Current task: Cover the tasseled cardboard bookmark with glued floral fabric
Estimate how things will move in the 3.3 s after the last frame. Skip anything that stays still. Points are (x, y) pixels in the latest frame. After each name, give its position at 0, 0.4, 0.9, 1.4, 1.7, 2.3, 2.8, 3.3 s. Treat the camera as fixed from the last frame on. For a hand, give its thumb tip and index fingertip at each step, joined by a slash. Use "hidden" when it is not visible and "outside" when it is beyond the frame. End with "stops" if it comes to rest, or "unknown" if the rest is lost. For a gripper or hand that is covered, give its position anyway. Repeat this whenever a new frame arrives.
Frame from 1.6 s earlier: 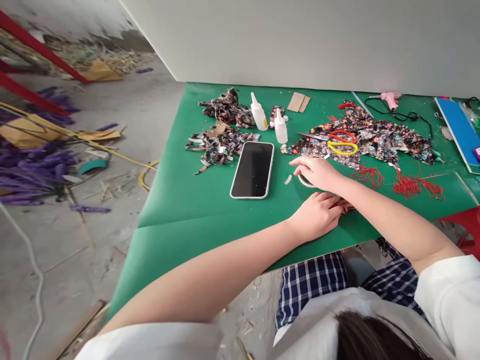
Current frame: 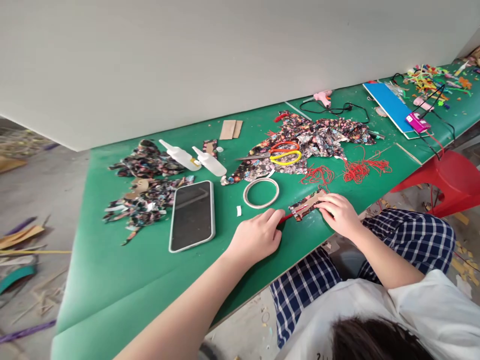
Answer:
tasseled cardboard bookmark: (307, 205) (298, 215) (302, 211) (298, 214) (289, 219) (282, 230) (278, 230) (227, 263)
bunch of loose red threads: (319, 176) (319, 176) (335, 172) (351, 168) (353, 167) (353, 171) stops
left hand: (273, 227)/(283, 219) (279, 213)/(279, 201) (291, 224)/(296, 205) (285, 229)/(291, 211) (268, 246)/(262, 222) (246, 252)/(245, 239) (254, 250)/(258, 236) (156, 304)/(172, 292)
right hand: (322, 209)/(313, 208) (313, 221)/(303, 221) (309, 189)/(300, 182) (343, 181)/(337, 176) (350, 178)/(341, 175) (299, 227)/(284, 214) (298, 223)/(274, 204) (245, 262)/(218, 245)

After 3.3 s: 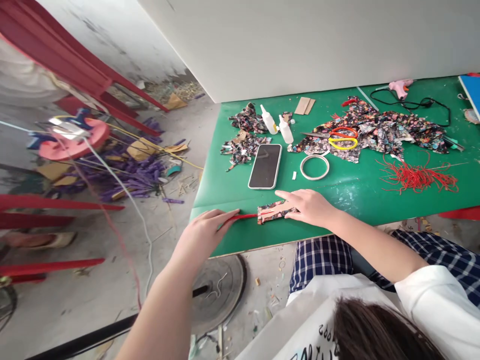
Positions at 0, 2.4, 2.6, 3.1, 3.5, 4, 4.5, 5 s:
tasseled cardboard bookmark: (276, 210) (292, 202) stops
red and yellow scissors: (334, 136) (409, 136) (391, 147) (417, 146) (473, 129) outside outside (397, 158)
large floral fabric piece: (371, 130) (371, 130) (369, 131) (376, 134) (382, 138) (381, 132) (399, 136) (378, 145)
left hand: (233, 215)/(240, 213) (349, 169)/(348, 155) (342, 162)/(336, 157) (323, 144)/(320, 140) (332, 141)/(329, 136) (379, 165)/(369, 158) (344, 156)/(348, 159) (339, 171)/(346, 172)
right hand: (286, 215)/(274, 194) (395, 145)/(396, 143) (393, 160)/(394, 155) (401, 159)/(408, 155) (433, 148)/(440, 144) (455, 140)/(459, 141) (448, 180)/(443, 177) (397, 169)/(400, 166)

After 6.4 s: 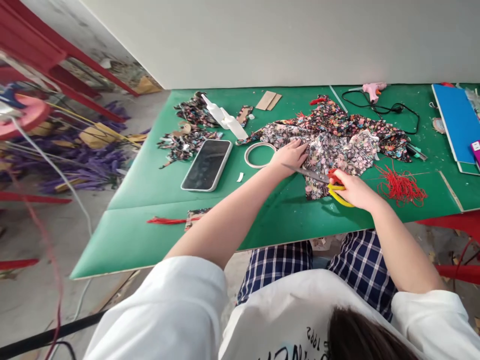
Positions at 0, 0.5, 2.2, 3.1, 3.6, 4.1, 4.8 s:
tasseled cardboard bookmark: (197, 217) (197, 217) (197, 217) (217, 222) (297, 196) (316, 194) (308, 197)
red and yellow scissors: (329, 183) (337, 150) (338, 164) hidden hidden (373, 145) (350, 156)
large floral fabric piece: (334, 143) (323, 147) (326, 149) (328, 154) stops
left hand: (306, 155)/(309, 146) (309, 190)/(311, 181) (333, 198)/(330, 173) (220, 224)/(225, 197) (288, 200)/(295, 172) (306, 198)/(319, 175) (286, 204)/(284, 183)
right hand: (335, 189)/(330, 185) (332, 162)/(329, 154) (341, 174)/(344, 172) unknown

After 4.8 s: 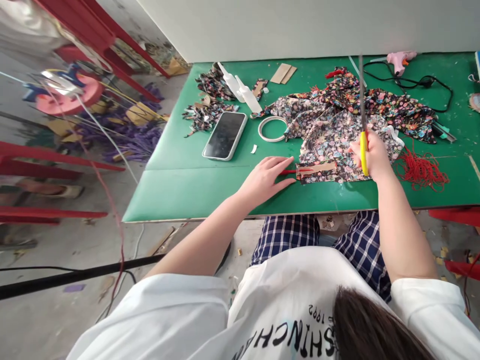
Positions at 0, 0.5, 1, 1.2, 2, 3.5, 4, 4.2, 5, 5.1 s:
red and yellow scissors: (364, 132) (354, 138) (354, 136) (354, 136) hidden (342, 146) stops
left hand: (294, 178)/(294, 157) (299, 179)/(303, 150) (295, 177)/(292, 143) (294, 177)/(290, 142) (303, 179)/(301, 146) (298, 177)/(299, 159) (304, 178)/(307, 166) (304, 177)/(305, 164) stops
right hand: (349, 140)/(353, 137) (343, 145)/(347, 146) (343, 146)/(348, 144) (344, 145)/(346, 142) unknown

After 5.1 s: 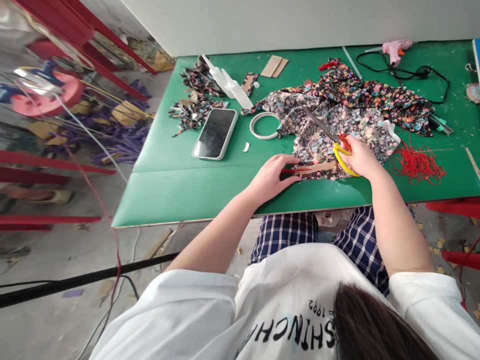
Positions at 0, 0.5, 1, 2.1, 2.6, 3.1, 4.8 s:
red and yellow scissors: (337, 143) (337, 143) (337, 142) (337, 142) (333, 150) (331, 151) (440, 318)
left hand: (299, 178)/(298, 163) (298, 176)/(298, 163) (284, 171)/(287, 170) (311, 173)/(316, 165) (322, 175)/(328, 167) (322, 174)/(327, 167) (330, 183)/(336, 175)
right hand: (339, 155)/(342, 151) (340, 155)/(342, 152) (339, 155)/(342, 152) (339, 157)/(342, 152) (338, 168)/(341, 156) (339, 169)/(340, 157) (386, 291)/(366, 286)

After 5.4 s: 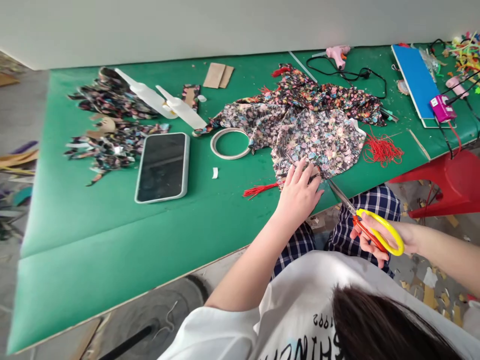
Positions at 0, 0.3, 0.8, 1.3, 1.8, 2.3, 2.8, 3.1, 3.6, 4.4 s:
red and yellow scissors: (355, 214) (349, 209) (348, 212) (347, 211) (345, 209) (345, 210) (342, 207) (341, 207) (343, 203) (345, 202)
right hand: (355, 218)/(355, 239) (347, 214)/(346, 234) (348, 213)/(346, 236) (347, 207)/(342, 236) (341, 213)/(338, 229) (341, 208)/(337, 233) (338, 208)/(332, 226) (338, 206)/(331, 229) (342, 199)/(333, 223) (343, 195)/(338, 223)

